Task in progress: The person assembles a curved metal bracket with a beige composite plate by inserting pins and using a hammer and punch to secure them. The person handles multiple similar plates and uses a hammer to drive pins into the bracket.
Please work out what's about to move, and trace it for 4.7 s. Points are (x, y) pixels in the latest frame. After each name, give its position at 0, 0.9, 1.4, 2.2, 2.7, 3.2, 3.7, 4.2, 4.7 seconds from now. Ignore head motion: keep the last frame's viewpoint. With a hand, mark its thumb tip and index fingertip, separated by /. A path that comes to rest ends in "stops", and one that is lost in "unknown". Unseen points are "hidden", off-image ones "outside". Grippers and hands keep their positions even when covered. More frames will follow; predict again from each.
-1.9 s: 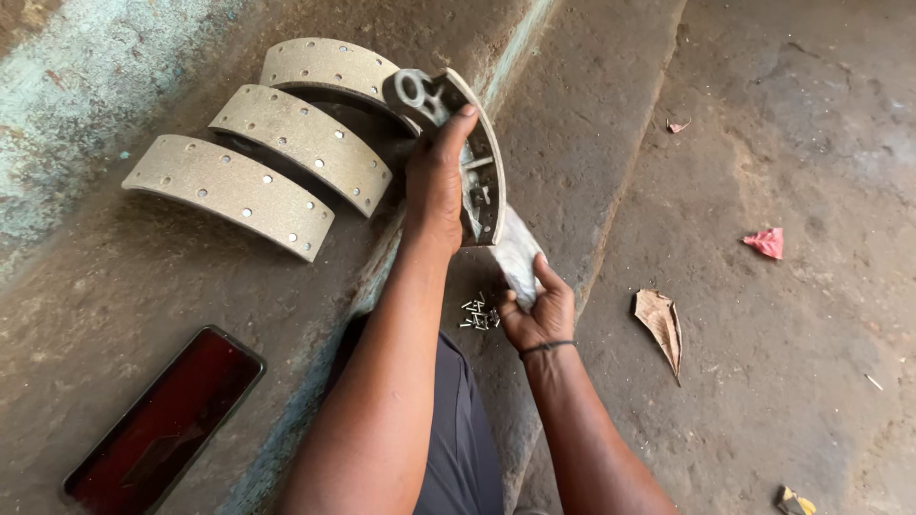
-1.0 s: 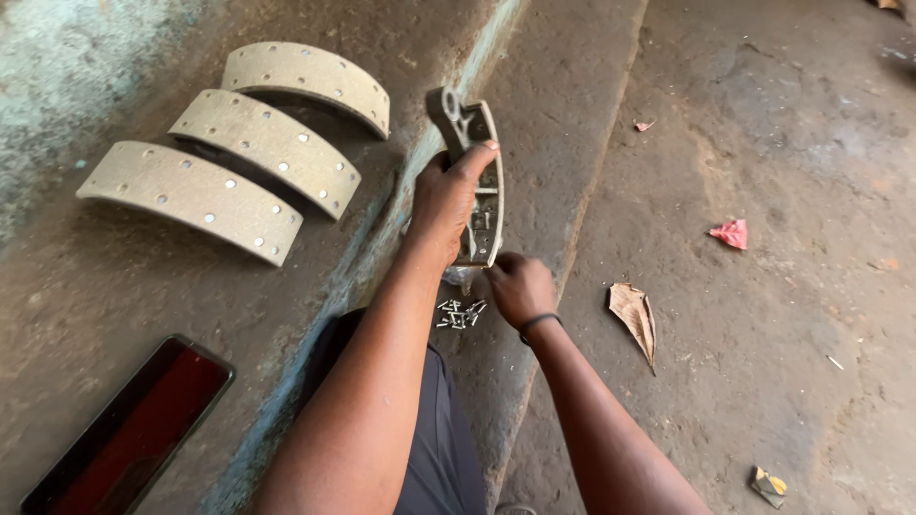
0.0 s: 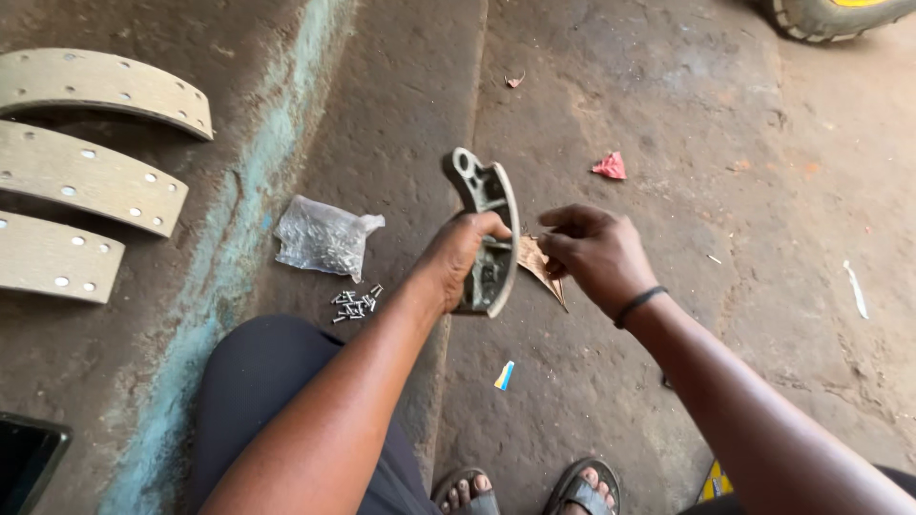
curved metal brake shoe with beige lining: (490, 233) (510, 233) (501, 238) (503, 245) (508, 251) (521, 263) (519, 260) (503, 259) (520, 248)
small metal rivet pin: (534, 237) (541, 231) hidden hidden hidden hidden (611, 256) hidden hidden
left hand: (503, 225)/(513, 233) (509, 187)/(531, 219) (503, 198)/(532, 223) (505, 223)/(535, 232) (518, 219)/(526, 236) (534, 234)/(526, 244) (528, 237)/(524, 239) (521, 222)/(510, 241) (533, 210)/(534, 235)
right hand: (547, 238)/(544, 224) (544, 246)/(536, 249) (536, 242)/(525, 241) (535, 246)/(533, 240) (533, 257)/(536, 237) (542, 273)/(551, 254) (583, 254)/(592, 241) (614, 296)/(606, 258) (579, 248)/(584, 225)

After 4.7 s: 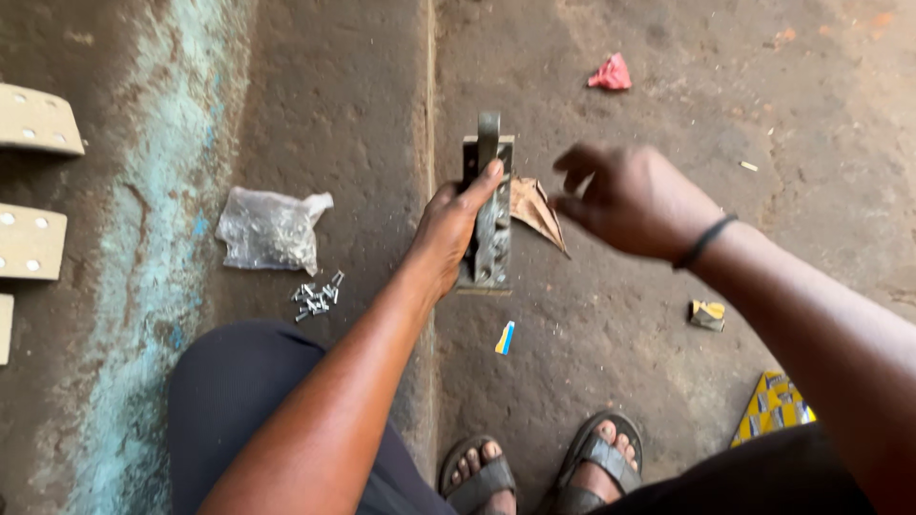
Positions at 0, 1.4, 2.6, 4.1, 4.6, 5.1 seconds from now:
curved metal brake shoe with beige lining: (490, 209) (502, 212) (507, 221) (495, 214) (490, 226) (493, 227)
left hand: (495, 163)/(506, 190) (512, 167)/(511, 198) (526, 182)/(512, 203) (503, 175)/(497, 193) (506, 183)/(502, 190) (506, 186)/(502, 200)
right hand: (557, 199)/(563, 169) (524, 230)/(524, 221) (546, 168)/(553, 164) (520, 157)/(527, 109) (516, 169)/(521, 123) (513, 169)/(522, 126)

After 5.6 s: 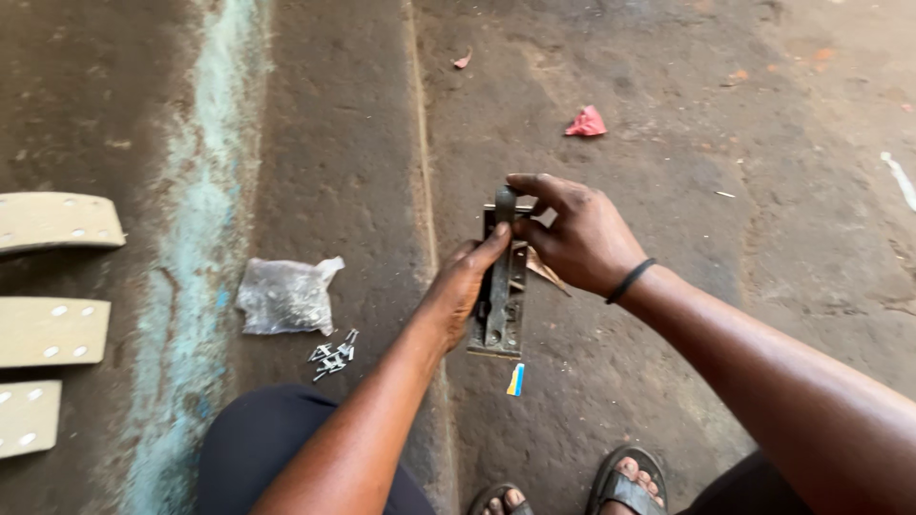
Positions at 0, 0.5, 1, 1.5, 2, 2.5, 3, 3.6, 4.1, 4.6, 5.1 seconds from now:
curved metal brake shoe with beige lining: (501, 276) (502, 265) (493, 253) (488, 248) (494, 255) (490, 259) (494, 266) stops
left hand: (503, 226)/(517, 256) (499, 214)/(519, 247) (488, 203)/(508, 230) (467, 197)/(502, 221) (479, 203)/(502, 229) (479, 206)/(495, 236) (495, 214)/(504, 238) (496, 218)/(503, 241) (494, 214)/(503, 241) (496, 216)/(511, 248) (499, 219)/(507, 246)
right hand: (517, 222)/(511, 180) (521, 237)/(513, 181) (511, 254)/(505, 201) (518, 254)/(523, 237) (516, 245)/(522, 248) (515, 258)/(514, 252) (521, 269)/(509, 262) (520, 274)/(519, 262) (521, 274)/(516, 266) stops

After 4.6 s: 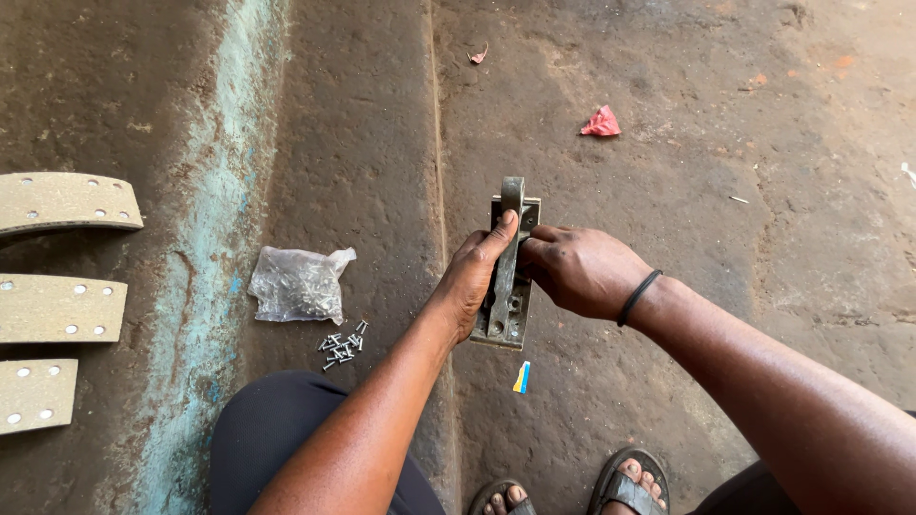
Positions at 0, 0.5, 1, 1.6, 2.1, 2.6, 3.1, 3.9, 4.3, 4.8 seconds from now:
curved metal brake shoe with beige lining: (507, 266) (509, 267) (496, 257) (480, 245) (482, 242) (476, 241) (487, 232) (488, 244) (496, 248) (496, 251)
left hand: (510, 212)/(522, 246) (513, 216)/(519, 244) (485, 201)/(518, 221) (441, 196)/(519, 211) (441, 194)/(500, 201) (470, 186)/(504, 204) (427, 184)/(491, 178) (429, 188)/(494, 188) (436, 192)/(504, 197) (463, 199)/(513, 207)
right hand: (530, 274)/(526, 264) (536, 277)/(523, 264) (533, 239)/(526, 231) (507, 248)/(499, 250) (496, 296)/(509, 254) (505, 290)/(499, 240) (498, 292)/(487, 235) (495, 297)/(481, 240) (492, 305)/(482, 246) (497, 306)/(489, 251)

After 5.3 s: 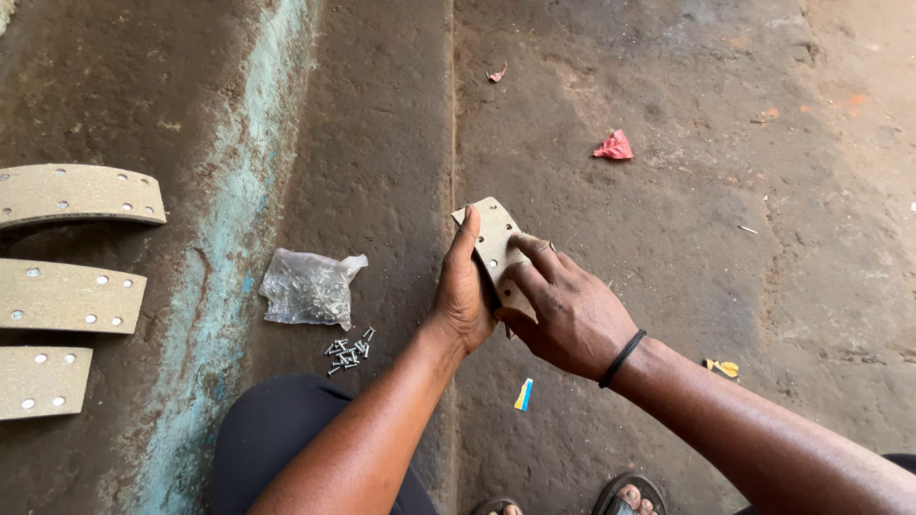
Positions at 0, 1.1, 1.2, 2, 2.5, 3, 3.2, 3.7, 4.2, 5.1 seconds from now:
curved metal brake shoe with beige lining: (504, 259) (496, 252) (496, 249) (517, 265) (530, 290) (532, 290) (524, 282) (471, 251) (476, 257) (477, 259)
left hand: (463, 208)/(519, 217) (468, 209)/(529, 225) (470, 212)/(518, 217) (498, 210)/(542, 223) (514, 228)/(557, 244) (521, 228)/(561, 249) (508, 216)/(554, 235) (449, 203)/(471, 205) (449, 211)/(476, 208) (454, 209)/(483, 211)
right hand: (503, 322)/(510, 271) (502, 321)/(486, 275) (511, 321)/(486, 274) (541, 232)/(547, 211) (557, 239)/(561, 236) (557, 241)/(567, 245) (557, 235)/(574, 216) (507, 321)/(519, 319) (505, 330)/(513, 322) (526, 325)/(510, 324)

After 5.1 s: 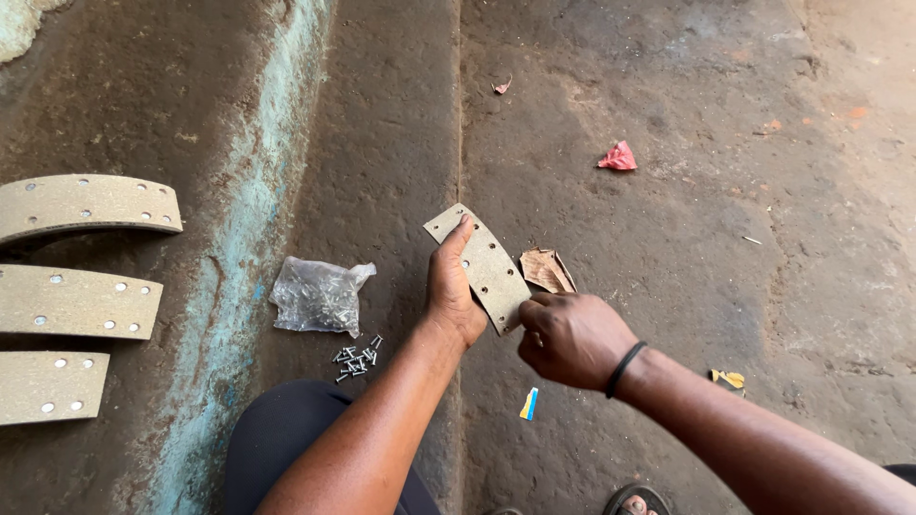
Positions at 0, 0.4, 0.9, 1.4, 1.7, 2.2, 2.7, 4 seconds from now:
curved metal brake shoe with beige lining: (484, 267) (488, 267) (517, 277) (535, 291) (509, 274) (501, 270) (494, 262) (533, 286)
left hand: (461, 218)/(489, 221) (463, 216)/(502, 221) (481, 217)/(534, 230) (494, 226)/(561, 240) (451, 206)/(525, 222) (442, 209)/(504, 210) (428, 206)/(487, 205) (515, 235)/(559, 246)
right hand: (532, 334)/(517, 332) (521, 300)/(537, 267) (509, 291)/(554, 225) (521, 279)/(570, 230) (505, 353)/(534, 249) (526, 356)/(537, 277) (515, 329)/(554, 282) (570, 237)/(557, 236)

